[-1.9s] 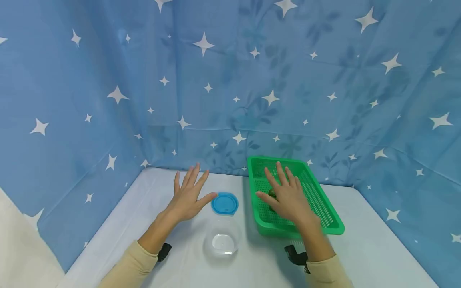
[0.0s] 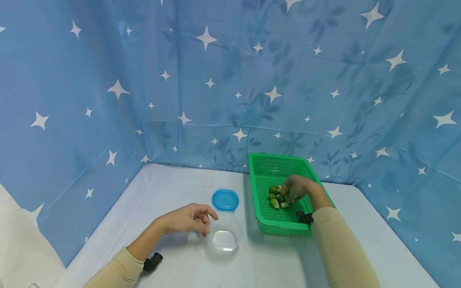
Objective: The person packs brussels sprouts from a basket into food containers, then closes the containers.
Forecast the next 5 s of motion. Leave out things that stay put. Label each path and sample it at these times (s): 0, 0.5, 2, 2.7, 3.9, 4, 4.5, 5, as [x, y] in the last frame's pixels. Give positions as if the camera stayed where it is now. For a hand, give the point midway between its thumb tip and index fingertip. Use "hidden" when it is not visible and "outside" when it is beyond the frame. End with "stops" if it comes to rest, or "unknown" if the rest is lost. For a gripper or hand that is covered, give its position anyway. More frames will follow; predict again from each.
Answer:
green brussels sprout: [287, 198] [285, 192] [238, 189] [228, 203] [221, 230] [220, 232] [218, 238] [218, 239]
right hand: [289, 198] [287, 191] [240, 191] [229, 207] [223, 232] [222, 234] [221, 242] [221, 243]

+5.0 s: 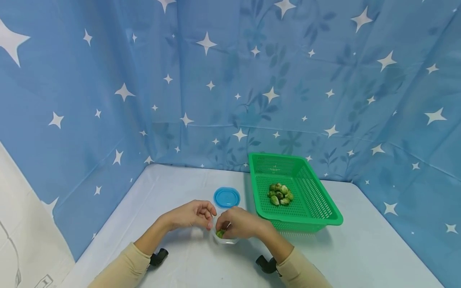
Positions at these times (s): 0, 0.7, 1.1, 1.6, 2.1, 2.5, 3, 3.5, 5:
pale green brussels sprout: hidden hidden hidden hidden hidden hidden hidden [283, 186] [268, 167]
right hand: [223, 237] [224, 229] [237, 204] [254, 180] [269, 168] [273, 167] [278, 177] [283, 183] [269, 164]

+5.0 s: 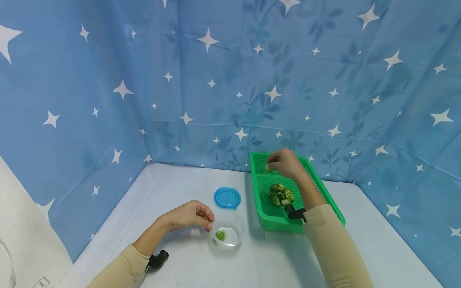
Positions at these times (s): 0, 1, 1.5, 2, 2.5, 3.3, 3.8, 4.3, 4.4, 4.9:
pale green brussels sprout: [269, 167] [240, 184] [238, 199] [236, 203] [232, 210] [230, 224] [228, 235] stops
right hand: [271, 165] [245, 183] [241, 198] [240, 201] [237, 207] [234, 221] [234, 230] [233, 234] stops

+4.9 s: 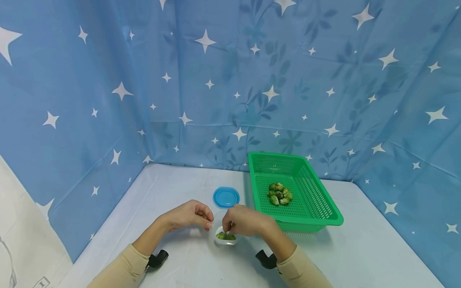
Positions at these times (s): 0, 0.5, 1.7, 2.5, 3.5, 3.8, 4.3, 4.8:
right hand: [231, 236] [232, 240] [229, 231] [228, 225] [252, 168] [259, 165] [270, 165] [276, 171]

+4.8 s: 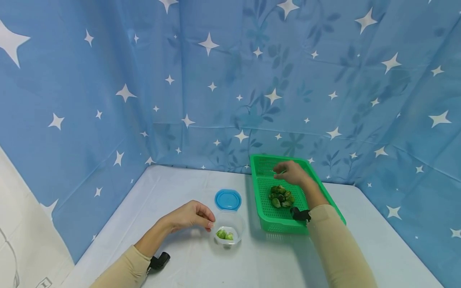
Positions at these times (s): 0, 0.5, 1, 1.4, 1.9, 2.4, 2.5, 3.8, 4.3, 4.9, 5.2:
green brussels sprout: hidden hidden hidden [285, 192] [285, 192] [285, 192] [285, 192] [272, 162] [256, 159] [243, 173] [237, 185]
right hand: [278, 173] [281, 182] [284, 187] [285, 191] [286, 191] [286, 191] [286, 191] [273, 159] [258, 156] [245, 170] [239, 183]

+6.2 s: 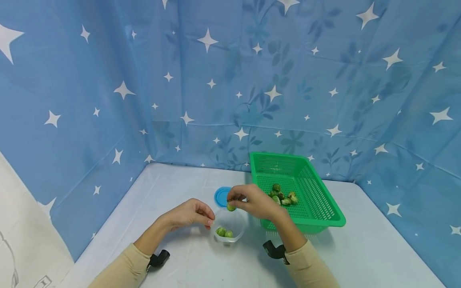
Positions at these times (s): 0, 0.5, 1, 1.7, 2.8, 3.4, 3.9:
green brussels sprout: [231, 206] [232, 214] [232, 219] [233, 226] [234, 231] stops
right hand: [232, 206] [231, 214] [230, 220] [231, 225] stops

